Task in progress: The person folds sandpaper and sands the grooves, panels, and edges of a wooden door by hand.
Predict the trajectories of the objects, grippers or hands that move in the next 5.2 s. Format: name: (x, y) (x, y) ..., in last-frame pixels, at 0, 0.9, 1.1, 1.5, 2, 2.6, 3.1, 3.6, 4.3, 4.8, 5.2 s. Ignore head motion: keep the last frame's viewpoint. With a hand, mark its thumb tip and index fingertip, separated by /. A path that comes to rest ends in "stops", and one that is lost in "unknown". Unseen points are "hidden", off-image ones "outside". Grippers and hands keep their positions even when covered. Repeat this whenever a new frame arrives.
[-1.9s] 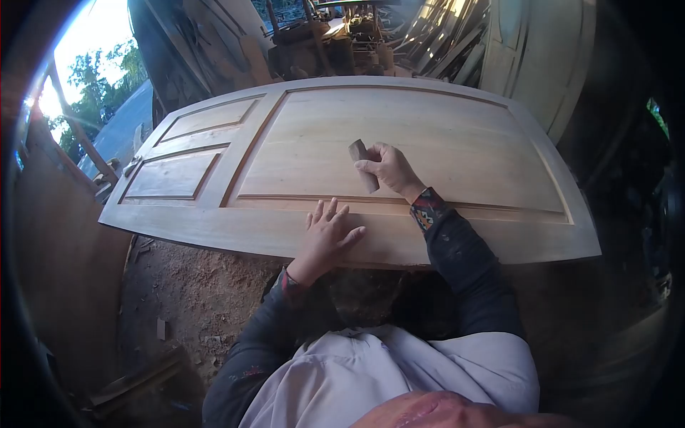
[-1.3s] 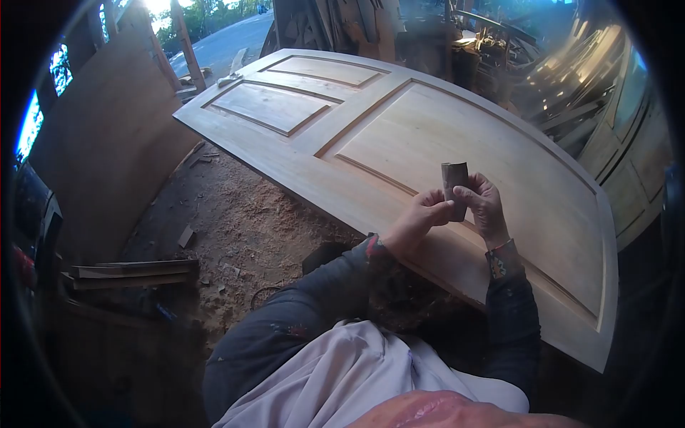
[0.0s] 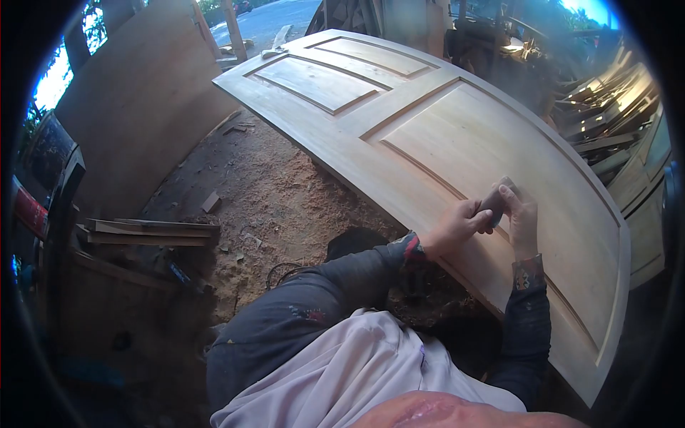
folded brown sandpaper: (497, 201) (493, 211) (489, 225) (483, 230) (442, 194) (481, 229) (487, 237) (428, 199) (355, 148) (323, 127) (328, 131)
left hand: (489, 212)/(491, 215) (494, 218)/(509, 187) (488, 228)/(505, 214) (477, 254)/(490, 235) (446, 218)/(454, 201) (476, 251)/(487, 236) (472, 253)/(486, 242) (420, 221)/(429, 209) (362, 158)/(364, 153) (332, 135)/(332, 137) (337, 141)/(333, 139)
right hand: (504, 186)/(501, 185) (501, 195)/(496, 191) (495, 196)/(489, 197) (506, 196)/(507, 199) (516, 193)/(515, 201) (516, 197)/(516, 199) (517, 203)/(518, 206) stops

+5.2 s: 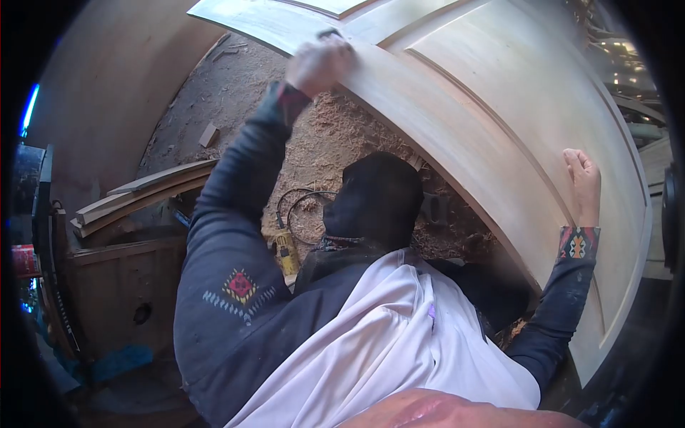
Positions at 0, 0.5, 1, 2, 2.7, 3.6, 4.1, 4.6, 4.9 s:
folded brown sandpaper: (334, 39) (333, 40) (283, 31) (352, 55) (312, 44) (432, 80) (309, 33) (338, 36) (428, 87)
left hand: (347, 51)/(340, 49) (340, 51)/(335, 50) (298, 24)/(292, 31) (343, 68)/(350, 55) (316, 55)/(317, 46) (435, 104)/(436, 90) (322, 37)/(313, 35) (350, 45)/(345, 38) (429, 116)/(434, 103)

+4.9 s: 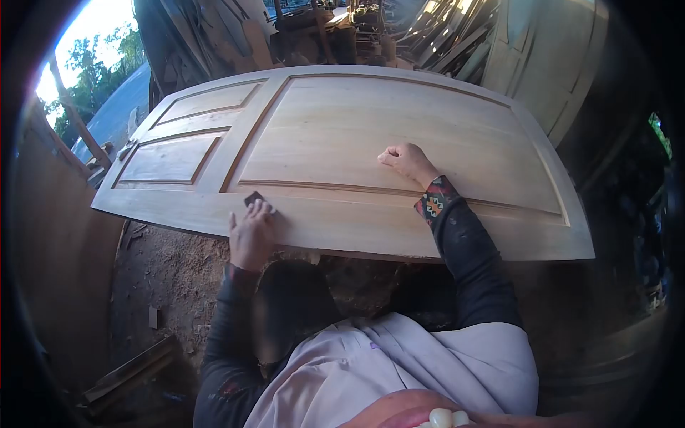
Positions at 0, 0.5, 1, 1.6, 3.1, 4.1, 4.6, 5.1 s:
folded brown sandpaper: (256, 201) (187, 199) (180, 206) stops
left hand: (267, 219)/(267, 208) (199, 199)/(196, 202) (193, 208)/(191, 210) (192, 207)/(186, 203) stops
right hand: (380, 158)/(386, 160) (379, 160)/(386, 162) (378, 159)/(381, 164) (380, 158)/(385, 161) (388, 158)/(406, 142) stops

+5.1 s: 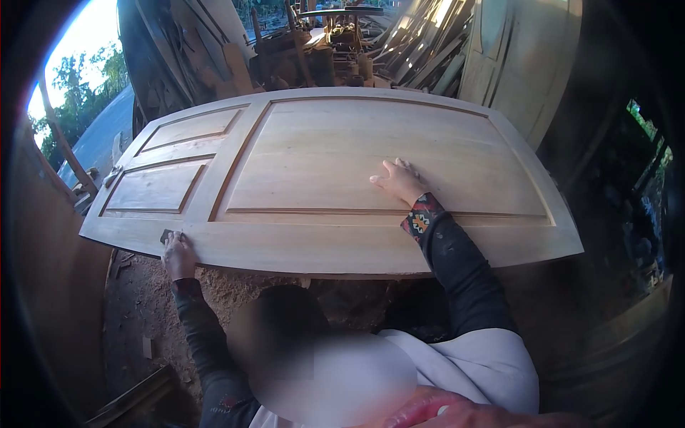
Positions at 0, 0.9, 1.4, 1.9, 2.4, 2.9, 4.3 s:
folded brown sandpaper: (168, 238) (235, 238) (235, 238) (235, 238) (234, 238) (233, 238) (214, 228)
left hand: (182, 237)/(177, 234) (249, 248)/(245, 239) stops

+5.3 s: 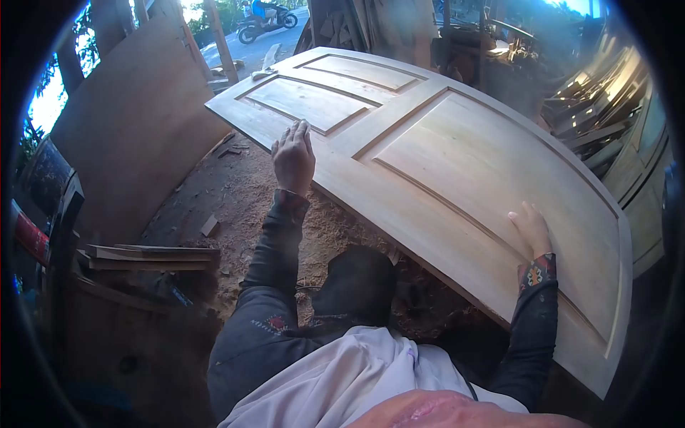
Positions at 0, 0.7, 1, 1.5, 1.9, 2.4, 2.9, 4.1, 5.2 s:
folded brown sandpaper: hidden (346, 161) (343, 151) (323, 144) (328, 144) (326, 143) (321, 145) (382, 176) (495, 233)
left hand: (311, 134)/(310, 126) (352, 172)/(352, 162) (353, 165)/(353, 158) (337, 162)/(335, 159) (334, 163)/(336, 155) (334, 153)/(332, 153) (329, 152)/(325, 149) (391, 191)/(386, 181) (487, 237)/(495, 230)

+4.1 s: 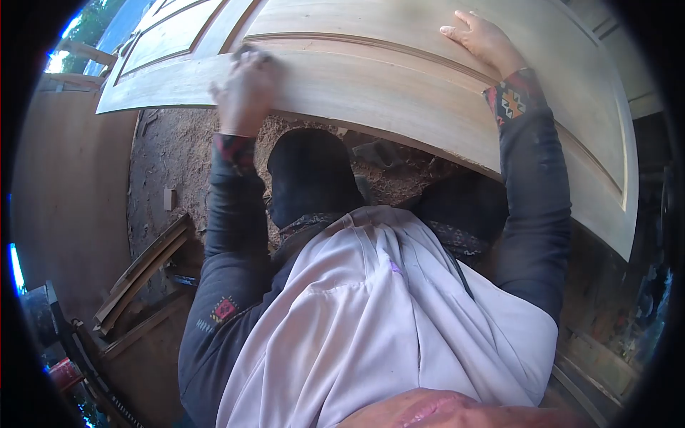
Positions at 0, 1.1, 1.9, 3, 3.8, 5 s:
folded brown sandpaper: (248, 52) (429, 52) (433, 53) (419, 72) (440, 82) (411, 72)
left hand: (265, 62)/(259, 54) (416, 60)/(428, 48) (259, 8)/(242, 7) (260, 9)/(239, 10) (257, 11)/(238, 11) (258, 13)/(244, 12)
right hand: (443, 29)/(461, 13) (441, 7)/outside (410, 44)/(415, 44) (388, 62)/(394, 63) (406, 65)/(411, 68) (385, 56)/(406, 57)

